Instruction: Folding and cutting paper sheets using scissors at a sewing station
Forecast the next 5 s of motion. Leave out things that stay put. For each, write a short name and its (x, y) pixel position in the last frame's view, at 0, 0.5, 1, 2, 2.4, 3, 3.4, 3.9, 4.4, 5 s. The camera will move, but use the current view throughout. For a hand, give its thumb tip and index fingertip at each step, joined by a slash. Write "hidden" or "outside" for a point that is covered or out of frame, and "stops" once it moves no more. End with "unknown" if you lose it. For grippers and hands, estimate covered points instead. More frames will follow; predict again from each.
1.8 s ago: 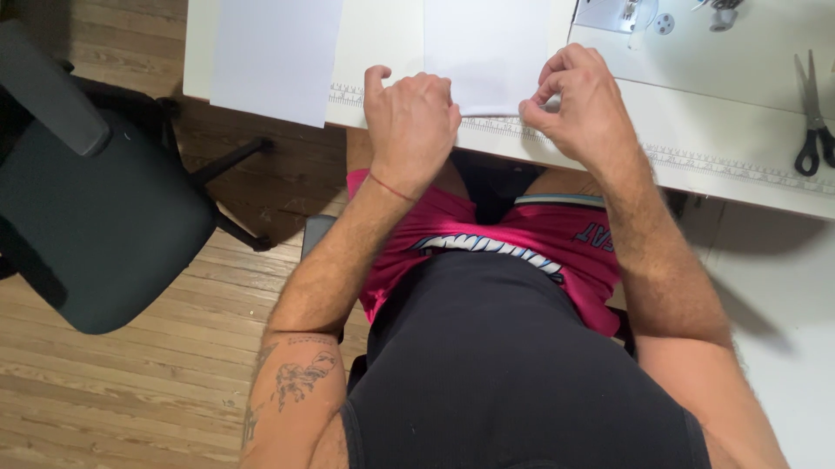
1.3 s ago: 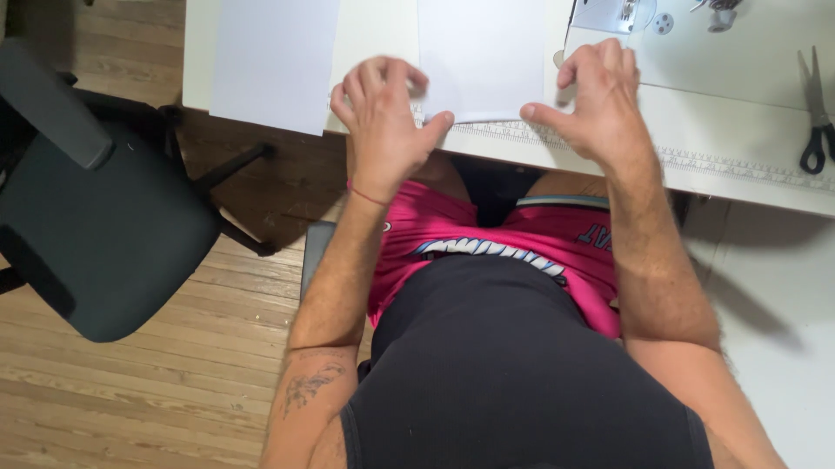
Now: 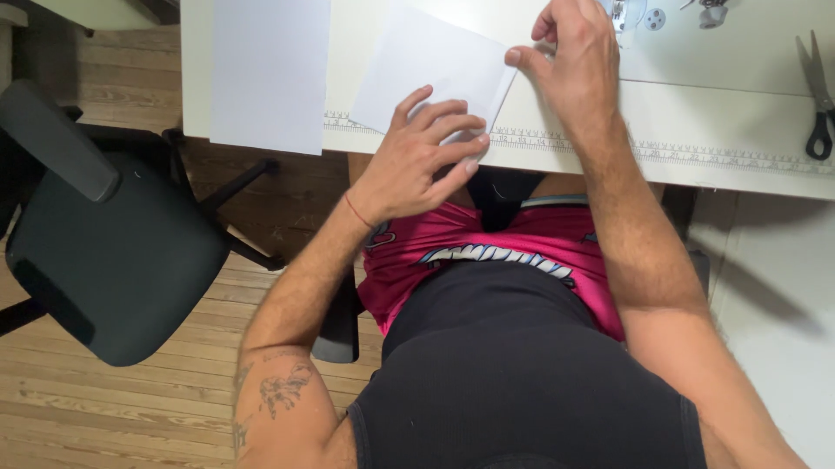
white rectangular sheet: (434, 83) (440, 80) (445, 86) (495, 97) (516, 106) (520, 105) (533, 94) (544, 69) (545, 65) (545, 61)
left hand: (476, 163)/(488, 145) (490, 164)/(516, 123) (496, 200)/(520, 126) (532, 236)/(567, 139) (549, 249)/(589, 149) (554, 250)/(594, 149) (561, 247)/(608, 142) (573, 221)/(619, 117) (578, 216)/(620, 110) (579, 214)/(621, 108)
right hand: (507, 55)/(543, 39) (502, 24)/(521, 15) (501, 72)/(512, 30) (553, 91)/(563, 78) (575, 101)/(588, 99) (586, 99)/(597, 84) (597, 94)/(606, 62) (614, 69)/(622, 25) (618, 62)/(625, 43) (623, 58)/(629, 38)

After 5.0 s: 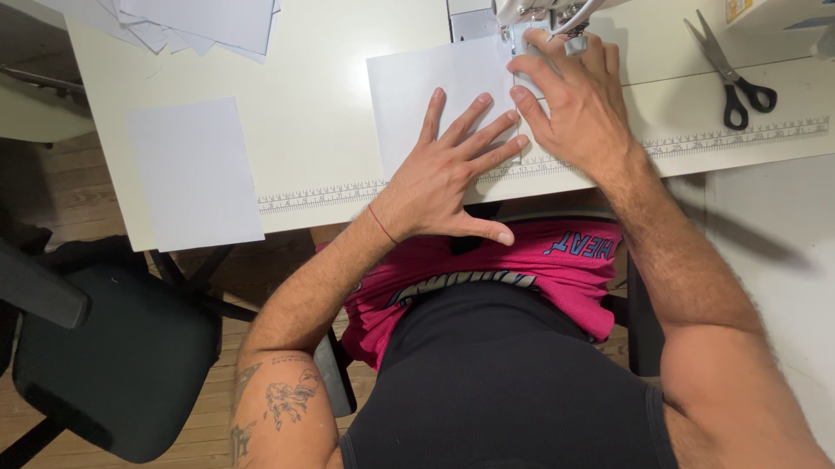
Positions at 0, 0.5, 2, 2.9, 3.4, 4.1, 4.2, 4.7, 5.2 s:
left hand: (512, 247)/(527, 136) (513, 245)/(527, 135) (511, 245)/(524, 154) (509, 237)/(518, 165) (496, 147)/(483, 129) (495, 147)/(514, 127) (493, 146)/(517, 125) (494, 144)/(510, 128) (489, 149)/(514, 132)
right hand: (517, 88)/(518, 68) (519, 91)/(517, 66) (520, 128)/(514, 96) (510, 143)/(509, 113) (506, 153)/(511, 115) (502, 171)/(521, 113) (508, 162)/(518, 125) (524, 166)/(515, 150) (525, 172)/(520, 151)

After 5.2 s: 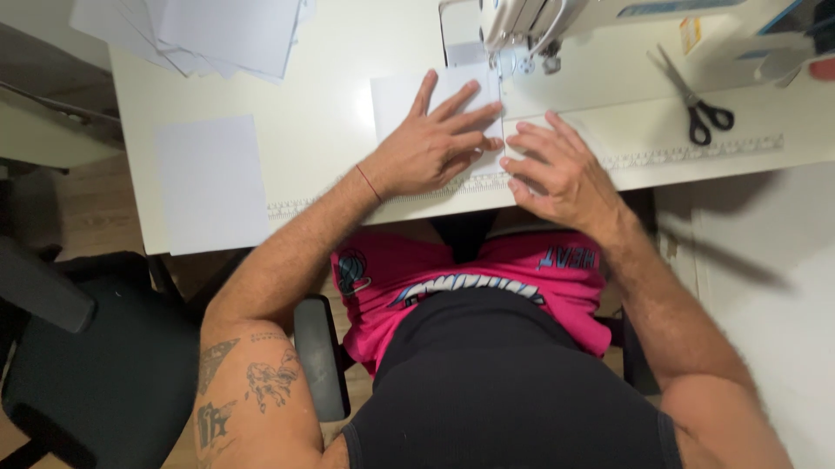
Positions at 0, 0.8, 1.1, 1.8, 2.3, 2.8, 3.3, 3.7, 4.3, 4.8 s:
white rectangular sheet: (440, 125) (441, 133) (439, 134) (441, 123) (441, 125) (437, 115) (436, 107) (436, 90) (431, 71) (428, 55)
left hand: (478, 160)/(500, 146) (483, 159)/(501, 147) (479, 160)/(503, 147) (479, 157)/(503, 144) (478, 161)/(502, 149) (478, 148)/(494, 134) (477, 138)/(500, 122) (475, 122)/(498, 110) (473, 97)/(482, 89) (470, 83)/(474, 54)
right hand: (511, 181)/(505, 162) (502, 188)/(505, 169) (507, 186)/(504, 167) (679, 108)/(730, 81) (649, 119)/(706, 84) (487, 197)/(496, 156) (488, 180)/(500, 143) (485, 169)/(500, 129) (485, 146)/(497, 107) (485, 130)/(495, 91)

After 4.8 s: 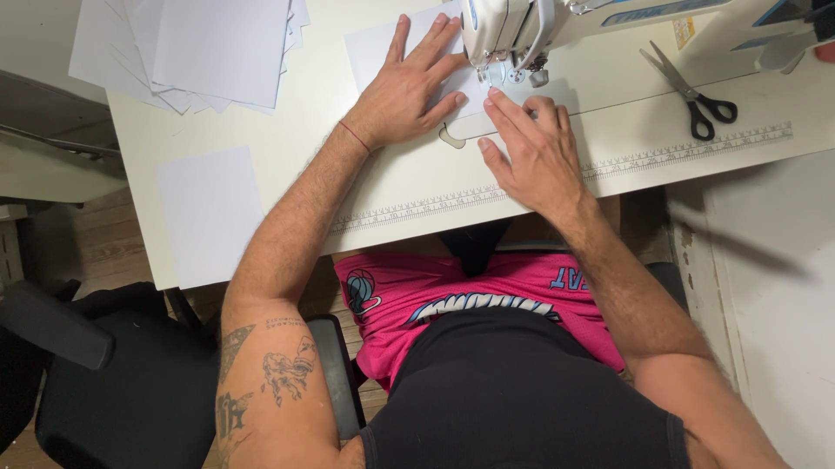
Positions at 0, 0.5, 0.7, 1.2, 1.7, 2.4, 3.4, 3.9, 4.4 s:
white rectangular sheet: (417, 72) (420, 54) (419, 50) (416, 42) (416, 45) (392, 45) (392, 129) (390, 169) (392, 167)
black-handled scissors: (691, 96) (691, 96) (691, 96) (691, 96) (691, 96) (691, 96) (663, 121) (650, 142) (554, 197)
left hand: (463, 96)/(465, 66) (459, 79)/(460, 52) (457, 74)/(460, 50) (457, 62)/(463, 28) (459, 66)/(464, 31) (450, 55)/(445, 10) (431, 94)/(368, 62) (413, 106)/(383, 109) (400, 91)/(396, 106)
right hand: (482, 142)/(489, 102) (499, 138)/(511, 90) (645, 87)/(669, 56) (692, 105)/(730, 71) (688, 107)/(753, 60) (722, 123)/(732, 114) (674, 142)/(677, 125) (667, 166)/(692, 144) (558, 211)/(546, 219)

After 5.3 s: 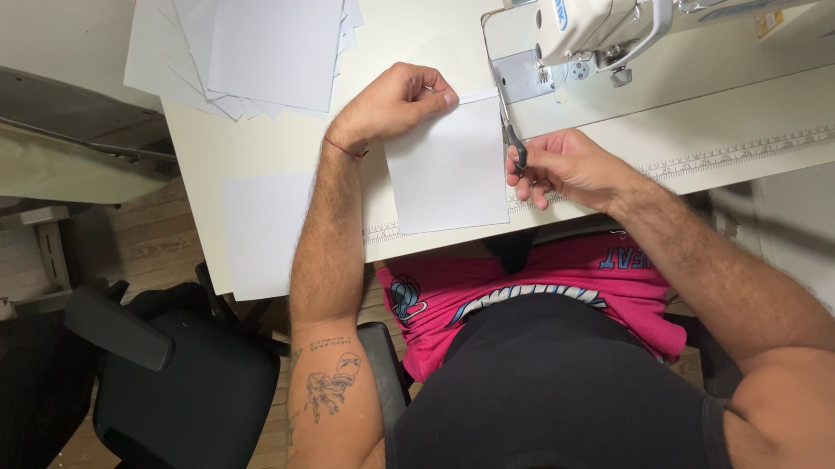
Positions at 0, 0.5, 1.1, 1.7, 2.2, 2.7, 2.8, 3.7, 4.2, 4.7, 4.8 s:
white rectangular sheet: (445, 163) (295, 79) (296, 114) (296, 114) hidden hidden hidden hidden hidden hidden hidden
white rectangular sheet: (269, 236) (269, 236) (279, 225) (429, 133) (419, 136) (398, 110) (425, 126) (446, 167) stops
black-handled scissors: (509, 130) (594, 157) (660, 132) (745, 101) stops
left hand: (453, 99)/(448, 113) (282, 76)/(269, 58) (262, 283)/(241, 292) (415, 176)/(412, 153) (353, 128)/(342, 150) (360, 189)/(367, 184) (398, 212)/(397, 206) (428, 224)/(417, 238) stops
right hand: (510, 159)/(511, 177) (611, 183)/(615, 173) (662, 114)/(664, 101) (441, 173)/(437, 131) (432, 67)/(444, 76) (463, 122)/(460, 125) (481, 161)/(474, 160) (495, 194)/(507, 194) (495, 194)/(511, 194) stops

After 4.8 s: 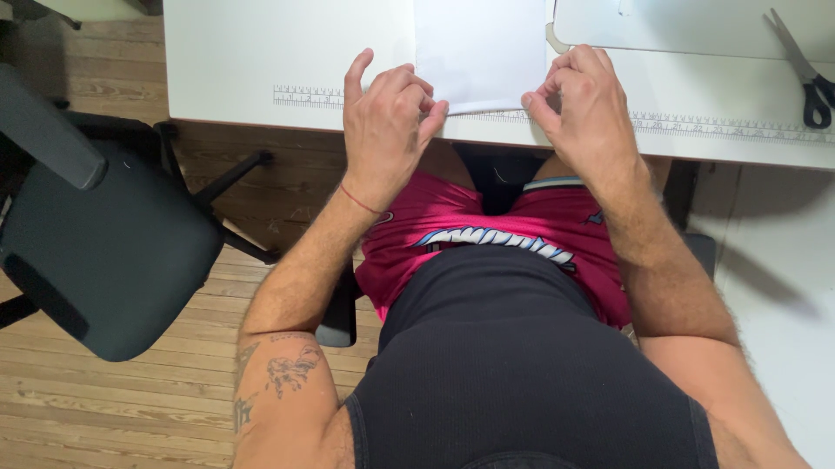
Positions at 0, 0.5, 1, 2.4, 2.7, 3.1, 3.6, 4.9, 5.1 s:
white rectangular sheet: (480, 48) (474, 44) (457, 48) (446, 84) (446, 78) (443, 74) (444, 75) (490, 104) (504, 108)
left hand: (443, 100)/(427, 112) (445, 111)/(496, 86) (461, 127)/(517, 95) (478, 163)/(517, 107) (478, 167)/(519, 106) (477, 169)/(517, 105) (477, 166)/(517, 104) (510, 209)/(568, 160) (524, 215)/(576, 144)
right hand: (527, 97)/(545, 102) (531, 98)/(577, 65) (528, 70)/(589, 35) (490, 25)/(500, 15) (515, 71)/(520, 50) (511, 65)/(513, 47) (508, 54)/(510, 23) (558, 88)/(561, 70) (571, 89)/(573, 72)

